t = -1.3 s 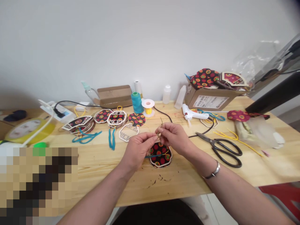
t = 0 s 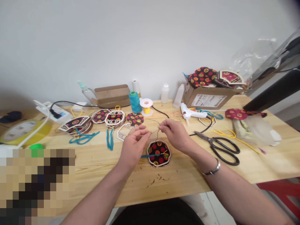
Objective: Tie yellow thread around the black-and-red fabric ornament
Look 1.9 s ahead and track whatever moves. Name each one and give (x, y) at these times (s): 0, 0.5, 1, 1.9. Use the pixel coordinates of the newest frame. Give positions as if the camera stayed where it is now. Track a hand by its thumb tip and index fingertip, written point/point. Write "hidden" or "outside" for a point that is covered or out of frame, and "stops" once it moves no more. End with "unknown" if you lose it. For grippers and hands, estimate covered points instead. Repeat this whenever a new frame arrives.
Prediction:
left hand: (151, 133)/(152, 133) (161, 142)/(161, 145) (159, 140)/(157, 138) (157, 137)/(158, 137)
right hand: (160, 126)/(160, 131) (158, 125)/(160, 131) (156, 128)/(161, 134) (154, 134)/(158, 138)

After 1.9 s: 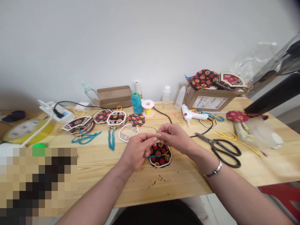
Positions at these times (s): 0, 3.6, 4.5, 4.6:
left hand: (158, 138)/(159, 138) (153, 134)/(151, 135) (155, 133)/(155, 135) (155, 133)/(155, 135)

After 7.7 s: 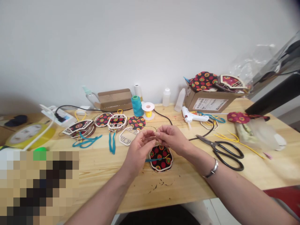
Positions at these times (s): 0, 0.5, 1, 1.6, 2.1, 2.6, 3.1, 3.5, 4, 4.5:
left hand: (156, 140)/(155, 133) (156, 138)/(157, 139) (157, 140)/(157, 140) (151, 134)/(151, 135) (151, 135)/(149, 137) (154, 136)/(154, 136) (156, 138)/(156, 138) (157, 137)/(157, 138) (156, 137)/(156, 141) (155, 137)/(156, 141)
right hand: (155, 133)/(158, 138) (154, 135)/(157, 139) (153, 136)/(157, 139) (154, 135)/(159, 141) (150, 156)/(153, 158) (152, 134)/(154, 135) (154, 134)/(156, 138) (155, 132)/(158, 137) (154, 133)/(157, 138) (155, 135)/(157, 140)

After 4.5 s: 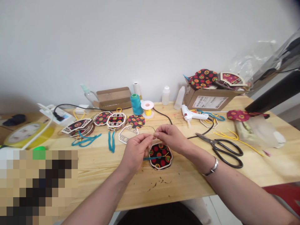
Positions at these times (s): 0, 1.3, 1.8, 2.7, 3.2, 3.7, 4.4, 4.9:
left hand: (154, 135)/(155, 139) (161, 143)/(161, 147) (157, 140)/(154, 133) (157, 138)/(157, 139) (154, 137)/(154, 138) (153, 136)/(152, 137) (151, 134)/(150, 136) (154, 136)/(154, 136)
right hand: (155, 133)/(157, 139) (155, 130)/(159, 136) (154, 133)/(157, 138) (155, 134)/(156, 138) (154, 133)/(156, 138) (155, 130)/(161, 138) (151, 151)/(154, 154) (152, 133)/(153, 135)

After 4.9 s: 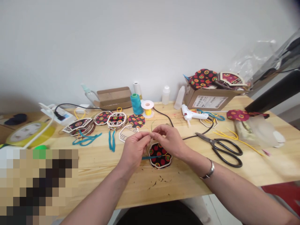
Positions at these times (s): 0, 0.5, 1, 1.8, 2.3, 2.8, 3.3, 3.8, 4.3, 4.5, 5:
thin olive-yellow thread: (152, 132) (153, 132) (154, 133) (153, 132) (155, 133) (157, 127) (157, 128) (155, 131) stops
left hand: (154, 135)/(154, 135) (154, 136)/(155, 138) (156, 136)/(156, 139) (155, 135)/(155, 137) (156, 136)/(156, 137) (153, 136)/(153, 139) (162, 144)/(162, 145) (158, 139)/(155, 132) (156, 136)/(157, 137) (156, 136)/(156, 137) (154, 135)/(153, 137)
right hand: (152, 133)/(153, 135) (154, 133)/(153, 139) (156, 131)/(155, 138) (154, 131)/(156, 137) (155, 132)/(157, 137) (159, 127)/(159, 132) (156, 127)/(158, 134) (154, 132)/(156, 137) (154, 132)/(156, 137) (154, 132)/(157, 137) (156, 130)/(155, 136)

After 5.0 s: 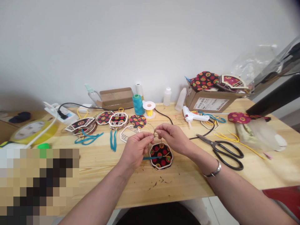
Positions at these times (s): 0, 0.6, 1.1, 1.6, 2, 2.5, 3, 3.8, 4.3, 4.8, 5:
right hand: (157, 131)/(156, 136) (154, 147)/(154, 148) (154, 137)/(155, 142) (156, 133)/(157, 137) (156, 130)/(159, 135) (153, 133)/(155, 137) (154, 134)/(156, 137) (156, 132)/(160, 136) (155, 132)/(158, 136) (154, 132)/(158, 137) (154, 134)/(157, 137)

